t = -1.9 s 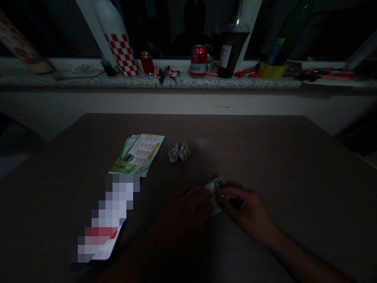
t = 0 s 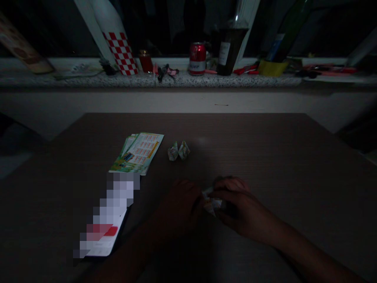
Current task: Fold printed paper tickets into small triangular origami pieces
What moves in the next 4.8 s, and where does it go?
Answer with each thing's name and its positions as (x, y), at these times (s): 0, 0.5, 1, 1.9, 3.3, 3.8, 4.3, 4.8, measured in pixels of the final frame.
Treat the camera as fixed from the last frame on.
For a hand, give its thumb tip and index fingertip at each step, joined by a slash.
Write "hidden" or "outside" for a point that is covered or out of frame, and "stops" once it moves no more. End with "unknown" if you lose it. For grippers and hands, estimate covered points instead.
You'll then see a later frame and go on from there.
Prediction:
left hand: (203, 201)/(202, 204) (204, 199)/(203, 201) (204, 198)/(203, 200) (204, 198)/(203, 201) (212, 211)/(204, 200) (213, 209)/(203, 200) (204, 206)/(201, 199) (195, 204)/(198, 198)

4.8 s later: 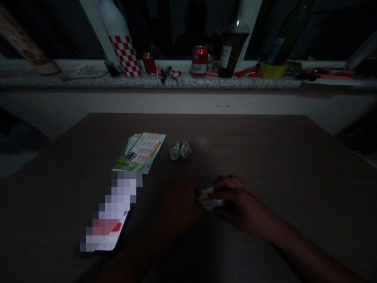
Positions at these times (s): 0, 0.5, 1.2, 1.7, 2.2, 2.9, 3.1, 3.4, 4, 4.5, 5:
printed paper ticket, partly folded: (209, 200) (208, 199) (212, 200) (211, 195) (210, 200) (212, 200) (212, 201) (214, 203) (222, 196) (218, 201) (215, 204)
left hand: (196, 202)/(199, 197) (185, 194)/(192, 192) (210, 213)/(213, 202) (208, 201)/(208, 204) (206, 206)/(209, 207) (205, 209)/(209, 210) (204, 208)/(207, 208) (198, 205)/(202, 205) (191, 196)/(194, 194) (208, 199)/(212, 197) (201, 201)/(212, 186)
right hand: (218, 210)/(208, 200) (219, 212)/(208, 200) (219, 215)/(207, 200) (216, 204)/(214, 205) (218, 207)/(212, 210) (222, 213)/(213, 214) (222, 213)/(215, 211) (227, 208)/(221, 207) (235, 191)/(232, 194) (226, 194)/(224, 182) (219, 197)/(213, 190)

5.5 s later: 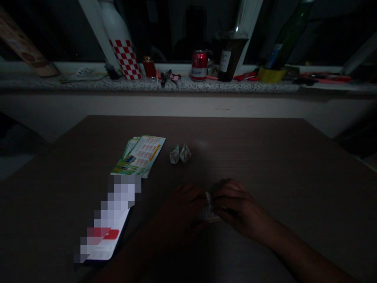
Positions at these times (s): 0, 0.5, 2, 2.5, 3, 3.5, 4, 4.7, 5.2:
left hand: (206, 223)/(212, 207) (206, 220)/(211, 214) (202, 211)/(212, 200) (202, 213)/(212, 213) (202, 213)/(214, 212) (202, 212)/(211, 212) (203, 212)/(212, 211) (210, 209)/(210, 209) (192, 213)/(194, 213)
right hand: (215, 212)/(211, 209) (218, 219)/(213, 215) (217, 207)/(215, 211) (217, 207)/(214, 211) (213, 210)/(211, 208) (212, 209)/(211, 206) (221, 207)/(213, 204) stops

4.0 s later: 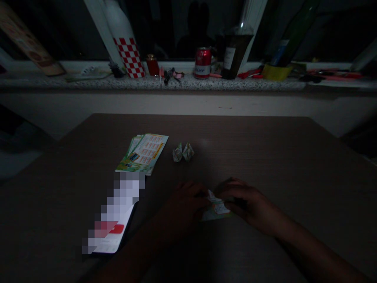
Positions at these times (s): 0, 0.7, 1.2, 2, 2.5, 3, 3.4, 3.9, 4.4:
printed paper ticket, partly folded: (214, 208) (216, 206) (212, 208) (211, 210) (223, 197) (225, 197) (223, 198) (222, 198) (213, 202)
left hand: (206, 209)/(215, 209) (213, 207)/(213, 207) (195, 210)/(197, 210) (195, 210)/(198, 211) (204, 198)/(205, 198) (211, 201)/(211, 201) (211, 201)/(208, 211) (213, 204)/(203, 223) (214, 200)/(211, 214)
right hand: (224, 205)/(216, 201) (226, 205)/(216, 200) (226, 206)/(215, 200) (220, 209)/(210, 199) (222, 199)/(223, 180) (223, 198)/(226, 180) (222, 202)/(225, 181) (221, 202)/(223, 180) (222, 200)/(225, 187)

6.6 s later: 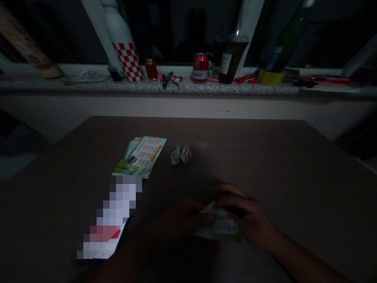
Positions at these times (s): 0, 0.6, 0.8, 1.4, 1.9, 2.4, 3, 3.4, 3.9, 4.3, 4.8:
printed paper ticket, partly folded: (217, 222) (214, 212) (214, 210) (209, 206) (208, 204) (209, 202) stops
left hand: (216, 217)/(219, 230) (202, 216)/(207, 196) (201, 219)/(206, 201) (198, 218)/(201, 208) (200, 215)/(202, 216) (202, 206)/(204, 206) (201, 205)/(205, 200) (202, 206)/(206, 201) (202, 205)/(206, 200) stops
right hand: (222, 211)/(214, 209) (220, 198)/(210, 198) (218, 198)/(210, 188) (219, 220)/(210, 216) (220, 220)/(208, 214) (217, 208)/(205, 203) (217, 207)/(207, 206) (213, 207)/(209, 207) (214, 209)/(207, 206) (218, 207)/(208, 203) (227, 206)/(218, 203)

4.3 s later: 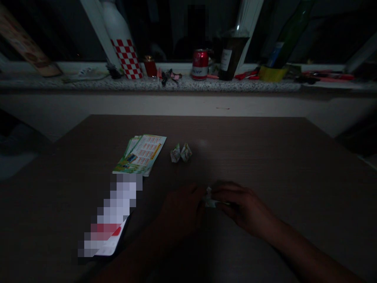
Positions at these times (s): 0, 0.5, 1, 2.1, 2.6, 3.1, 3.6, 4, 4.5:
printed paper ticket, partly folded: (210, 198) (211, 199) (213, 199) (219, 196) (225, 193) stops
left hand: (203, 203)/(207, 197) (203, 203)/(208, 196) (203, 204)/(209, 199) (214, 205)/(209, 191) (208, 202)/(205, 196) (211, 202)/(211, 200) (210, 200)/(198, 200) (209, 200)/(192, 200) (210, 198)/(206, 192)
right hand: (218, 205)/(208, 200) (227, 203)/(218, 200) (221, 205)/(213, 189) (218, 201)/(226, 198) (223, 197)/(233, 196) (224, 197)/(234, 197) (223, 198)/(234, 196) (224, 197)/(235, 194) (225, 197)/(237, 195)

